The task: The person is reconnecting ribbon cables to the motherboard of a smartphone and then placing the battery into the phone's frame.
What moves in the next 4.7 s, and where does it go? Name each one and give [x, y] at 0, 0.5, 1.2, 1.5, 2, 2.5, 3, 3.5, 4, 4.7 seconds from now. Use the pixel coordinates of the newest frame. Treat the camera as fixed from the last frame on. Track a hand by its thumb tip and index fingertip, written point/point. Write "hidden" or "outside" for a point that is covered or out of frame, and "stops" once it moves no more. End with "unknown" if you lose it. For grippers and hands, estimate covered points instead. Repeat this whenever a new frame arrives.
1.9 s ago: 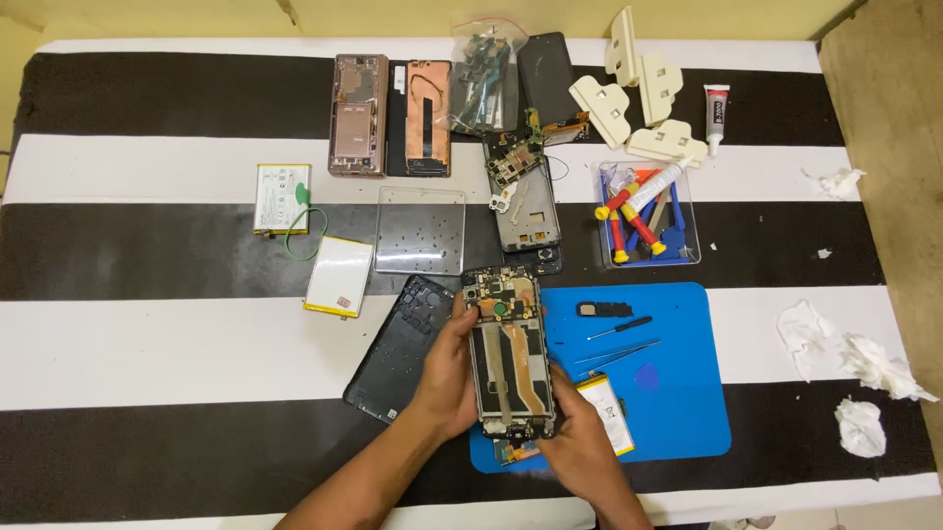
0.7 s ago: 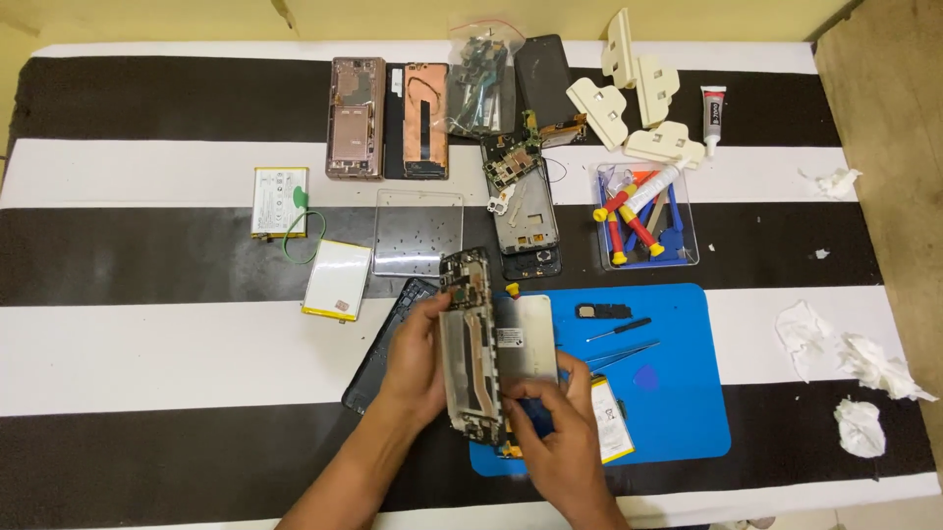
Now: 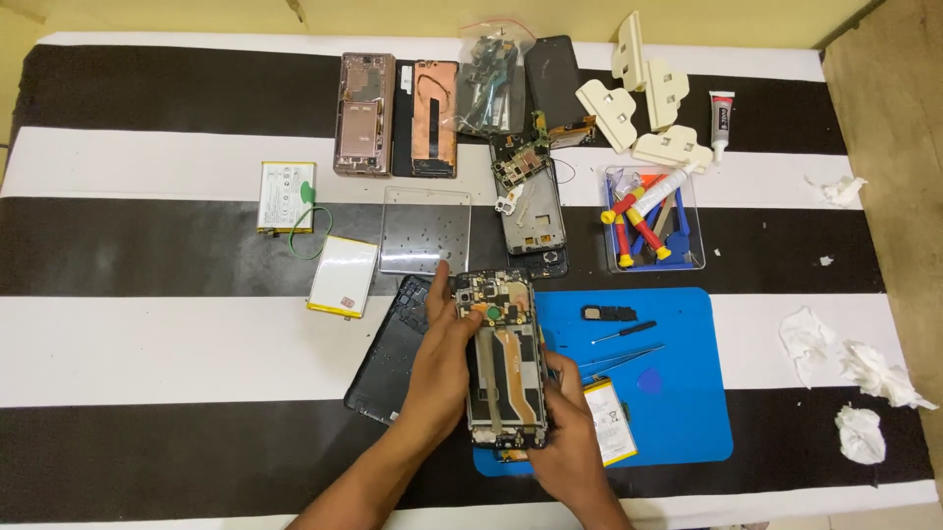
opened smartphone with exposed motherboard: [501, 359] [481, 341] [496, 353] [496, 354] [500, 359] [497, 353] [513, 356] [512, 338] [524, 363] [536, 376]
left hand: [471, 310]/[492, 290] [444, 296]/[428, 256] [463, 308]/[461, 270] [463, 310]/[450, 264] [466, 313]/[467, 275] [465, 312]/[461, 269] [490, 323]/[500, 291] [493, 320]/[492, 294] [515, 331]/[519, 307] [503, 317]/[568, 336]
right hand: [505, 411]/[509, 372] [516, 417]/[509, 385] [521, 428]/[508, 380] [505, 413]/[508, 374] [502, 408]/[510, 369] [529, 416]/[508, 379] [515, 400]/[511, 367] [590, 402]/[584, 378] [509, 397]/[512, 358] [533, 401]/[533, 391]

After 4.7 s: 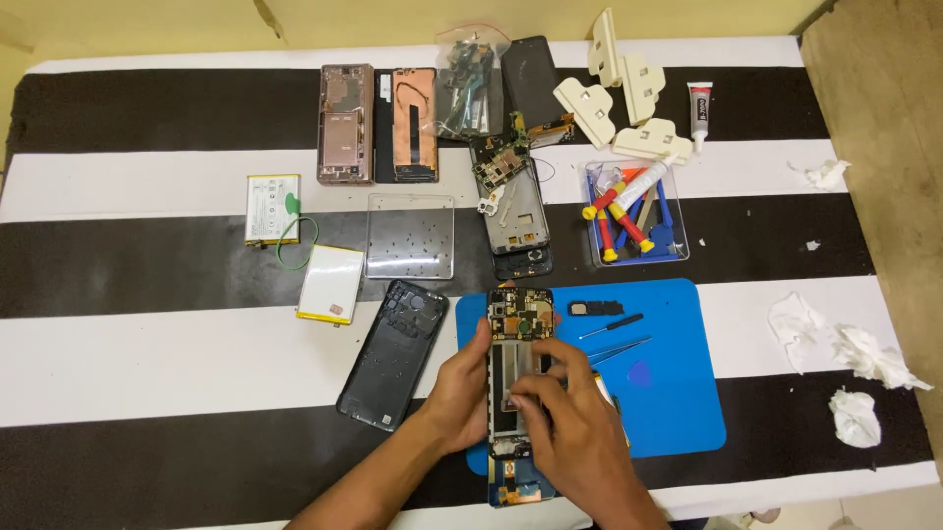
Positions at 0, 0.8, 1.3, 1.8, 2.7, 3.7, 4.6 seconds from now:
opened smartphone with exposed motherboard: [520, 374] [511, 407] [510, 422] [505, 426] [505, 426] [502, 408] [505, 415]
left hand: [485, 318]/[552, 333] [477, 318]/[523, 314] [463, 310]/[518, 331] [486, 326]/[528, 343] [484, 322]/[520, 339] [472, 338]/[505, 346] [481, 326]/[511, 349]
right hand: [518, 399]/[517, 390] [507, 410]/[510, 403] [512, 401]/[510, 391] [504, 402]/[508, 391] [508, 415]/[497, 395] [495, 391]/[523, 337] [494, 391]/[513, 324]

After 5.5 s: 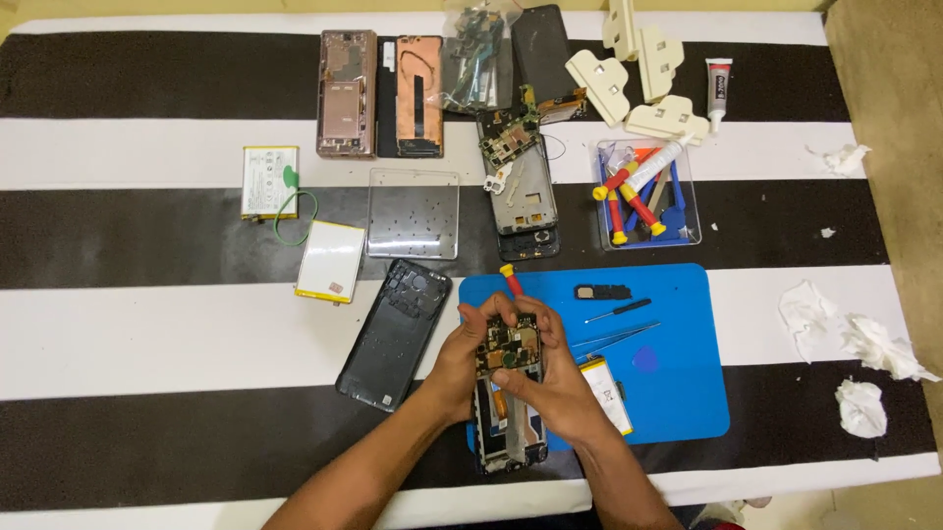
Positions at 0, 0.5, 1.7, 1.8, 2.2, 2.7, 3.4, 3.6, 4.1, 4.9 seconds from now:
opened smartphone with exposed motherboard: [510, 392] [507, 391] [508, 379] [508, 378] [507, 381] [506, 383] [508, 388] [510, 387] [509, 387] [490, 367]
left hand: [465, 301]/[511, 327] [470, 305]/[509, 329] [469, 296]/[510, 319] [469, 296]/[509, 319] [469, 297]/[509, 318] [469, 296]/[511, 321] [484, 318]/[519, 334] [473, 304]/[514, 325] [472, 301]/[511, 324] [424, 283]/[478, 290]
right hand: [494, 369]/[515, 301] [492, 367]/[513, 301] [495, 364]/[531, 287] [497, 362]/[529, 286] [495, 367]/[530, 291] [497, 365]/[529, 294] [494, 372]/[516, 305] [494, 368]/[519, 297] [495, 367]/[522, 299] [514, 373]/[494, 358]

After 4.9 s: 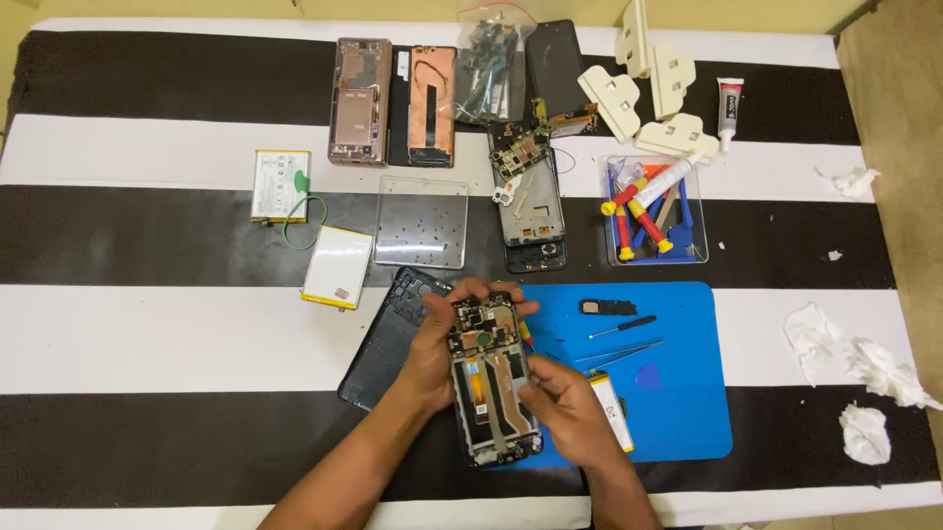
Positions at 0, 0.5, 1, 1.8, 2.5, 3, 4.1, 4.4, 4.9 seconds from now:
opened smartphone with exposed motherboard: [494, 380] [511, 361] [513, 351] [499, 367] [493, 374] [488, 369] [494, 326] stops
left hand: [431, 294]/[485, 303] [469, 307]/[551, 309] [467, 292]/[536, 286] [427, 302]/[486, 276] [435, 310]/[490, 282] [418, 292]/[492, 270] [477, 293]/[504, 265] [473, 295]/[500, 266] [472, 294]/[502, 258]
right hand: [518, 387]/[498, 370] [547, 368]/[521, 351] [526, 379]/[520, 330] [551, 370]/[516, 344] [530, 385]/[505, 365] [520, 395]/[491, 367] [513, 406]/[522, 337] [512, 412]/[532, 332] [514, 410]/[521, 334]

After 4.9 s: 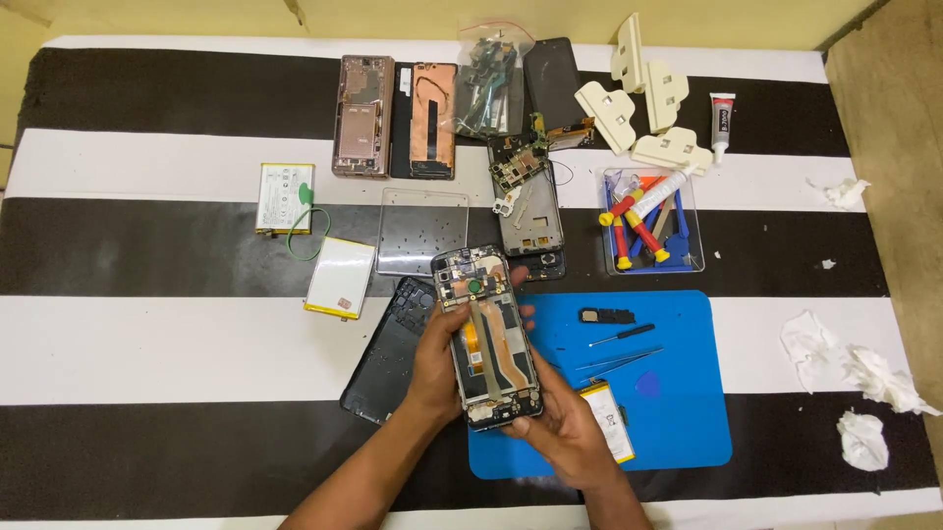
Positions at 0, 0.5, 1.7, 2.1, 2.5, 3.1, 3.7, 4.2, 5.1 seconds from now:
opened smartphone with exposed motherboard: [488, 336] [471, 332] [473, 327] [468, 326] [468, 323] [489, 333] [490, 334] [493, 338] [501, 338]
left hand: [471, 302]/[500, 267] [416, 287]/[490, 273] [447, 294]/[504, 280] [440, 287]/[500, 283] [452, 287]/[500, 280] [480, 294]/[503, 274] [481, 299]/[507, 278] [485, 301]/[510, 287] [500, 290]/[515, 302]
right hand: [514, 417]/[520, 342] [505, 413]/[513, 351] [506, 405]/[527, 353] [511, 401]/[526, 352] [513, 399]/[527, 349] [669, 383]/[679, 353] [680, 384]/[675, 368] [720, 321]/[719, 308] [712, 313]/[704, 308]

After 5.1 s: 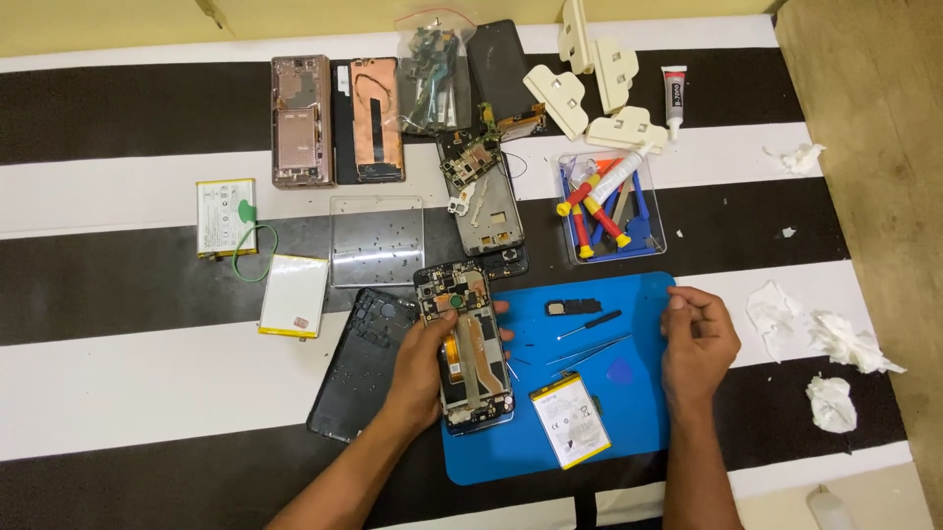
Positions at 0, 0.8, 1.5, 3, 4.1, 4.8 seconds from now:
opened smartphone with exposed motherboard: [464, 346] [469, 349] [473, 364] [483, 373] [468, 360] [485, 375]
white phone battery with yellow edges: [570, 421] [570, 421] [570, 421] [570, 421] [562, 441] [576, 406]
left hand: [457, 297]/[477, 306] [465, 301]/[487, 305] [469, 314]/[496, 318] [477, 314]/[509, 337] [446, 313]/[491, 307] [466, 328]/[507, 322]
right hand: [678, 295]/[670, 291] [618, 319]/[611, 308] [645, 310]/[639, 302] [599, 345]/[607, 325] [572, 425]/[570, 387] [595, 392]/[605, 354]

